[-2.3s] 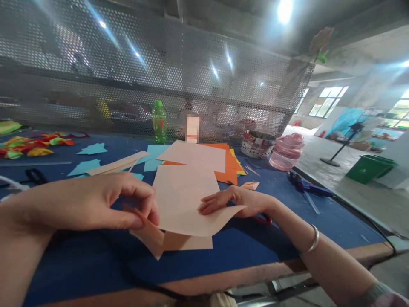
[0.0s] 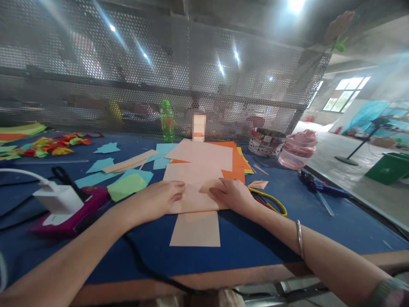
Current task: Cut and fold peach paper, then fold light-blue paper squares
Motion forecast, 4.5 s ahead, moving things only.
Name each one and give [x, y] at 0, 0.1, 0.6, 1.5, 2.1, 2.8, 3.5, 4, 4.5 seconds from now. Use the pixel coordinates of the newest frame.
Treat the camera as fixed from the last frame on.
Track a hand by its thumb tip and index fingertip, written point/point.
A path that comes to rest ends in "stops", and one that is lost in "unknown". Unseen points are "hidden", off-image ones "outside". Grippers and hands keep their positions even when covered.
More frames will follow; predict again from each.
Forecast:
left hand: [182, 195]/[187, 189] [181, 197]/[189, 190] [165, 220]/[192, 201] [160, 224]/[186, 200] [167, 214]/[187, 197] [165, 221]/[187, 196] [179, 212]/[185, 196] stops

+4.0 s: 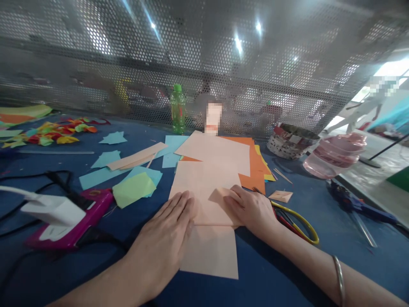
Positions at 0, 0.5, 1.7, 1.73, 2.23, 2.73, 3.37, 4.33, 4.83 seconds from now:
left hand: [192, 225]/[197, 203] [194, 224]/[198, 201] [197, 227]/[199, 206] [196, 223]/[198, 205] [192, 214]/[196, 201] [191, 213]/[197, 199] [179, 221]/[191, 208] [173, 229]/[184, 221] unknown
right hand: [230, 197]/[233, 201] [230, 197]/[233, 200] [231, 197]/[235, 200] [231, 197]/[235, 200] [232, 197]/[234, 196] [210, 235]/[195, 223] [206, 235]/[199, 231] [207, 237]/[197, 229] [208, 237]/[199, 232]

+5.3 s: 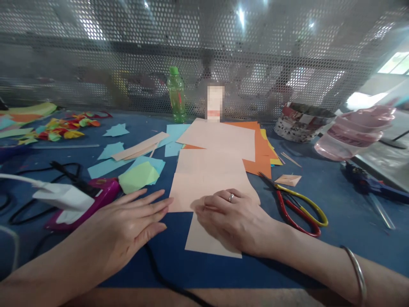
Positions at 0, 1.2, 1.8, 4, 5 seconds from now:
left hand: [163, 227]/[174, 214] [193, 228]/[206, 209] [194, 226]/[210, 204] [194, 231]/[206, 212] [181, 210]/[187, 207]
right hand: [209, 221]/[197, 213] [226, 218]/[210, 212] [222, 222]/[212, 214] [267, 216]/[257, 214] [268, 215]/[259, 216]

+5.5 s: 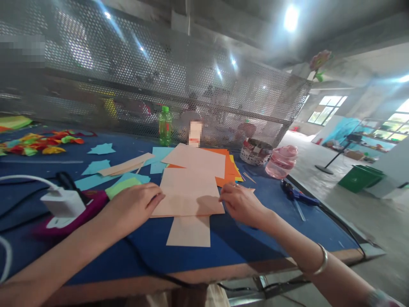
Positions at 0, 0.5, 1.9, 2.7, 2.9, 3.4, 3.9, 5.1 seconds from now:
large creased peach paper sheet: [189, 194] [189, 193] [186, 195] [194, 176] [207, 160] [204, 157] [193, 173] [190, 180]
small peach paper rectangle: hidden hidden hidden hidden [175, 188] [189, 215] stops
left hand: [164, 194]/[163, 200] [168, 199]/[170, 187] [171, 189]/[167, 193] [167, 180]/[164, 183] [166, 176]/[162, 177] [173, 174]/[163, 166] [170, 173]/[168, 171] unknown
right hand: [228, 201]/[219, 205] [209, 189]/[212, 184] [207, 193]/[213, 173] [216, 176]/[218, 179] [224, 168]/[226, 171] [222, 167]/[223, 169] [216, 174]/[214, 174] [210, 184]/[219, 190]

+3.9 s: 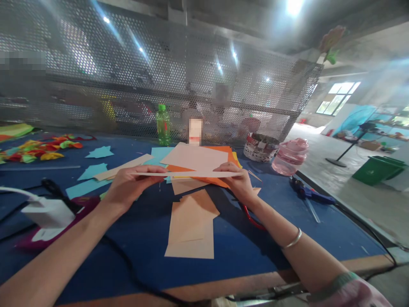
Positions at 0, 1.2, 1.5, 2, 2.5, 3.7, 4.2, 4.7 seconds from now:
large creased peach paper sheet: [190, 174] [189, 181] [190, 184] stops
right hand: [215, 174]/[214, 174] [211, 184]/[221, 190] [211, 188]/[220, 191] [212, 190]/[219, 192] [212, 191]/[219, 193] [210, 195]/[194, 190] [206, 201]/[192, 198] [207, 200]/[194, 198]

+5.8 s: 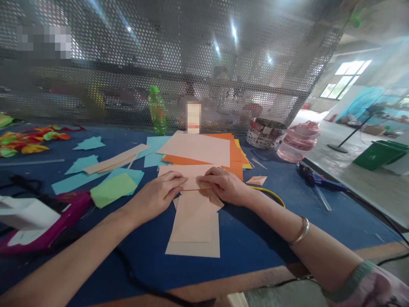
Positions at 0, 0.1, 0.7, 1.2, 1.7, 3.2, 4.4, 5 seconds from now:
large creased peach paper sheet: [190, 177] [190, 178] [188, 176] [187, 176] [187, 176] [189, 178] [190, 177] [215, 132]
left hand: [182, 185]/[190, 183] [184, 184]/[189, 185] [179, 191]/[192, 192] [169, 195]/[194, 192] [167, 195]/[187, 192] [136, 199]/[153, 205] [160, 181]/[172, 182] [176, 180]/[171, 169]
right hand: [208, 182]/[197, 182] [205, 181]/[197, 180] [203, 184]/[196, 180] [200, 185]/[198, 179] [201, 186]/[208, 172] [223, 186]/[217, 172] unknown

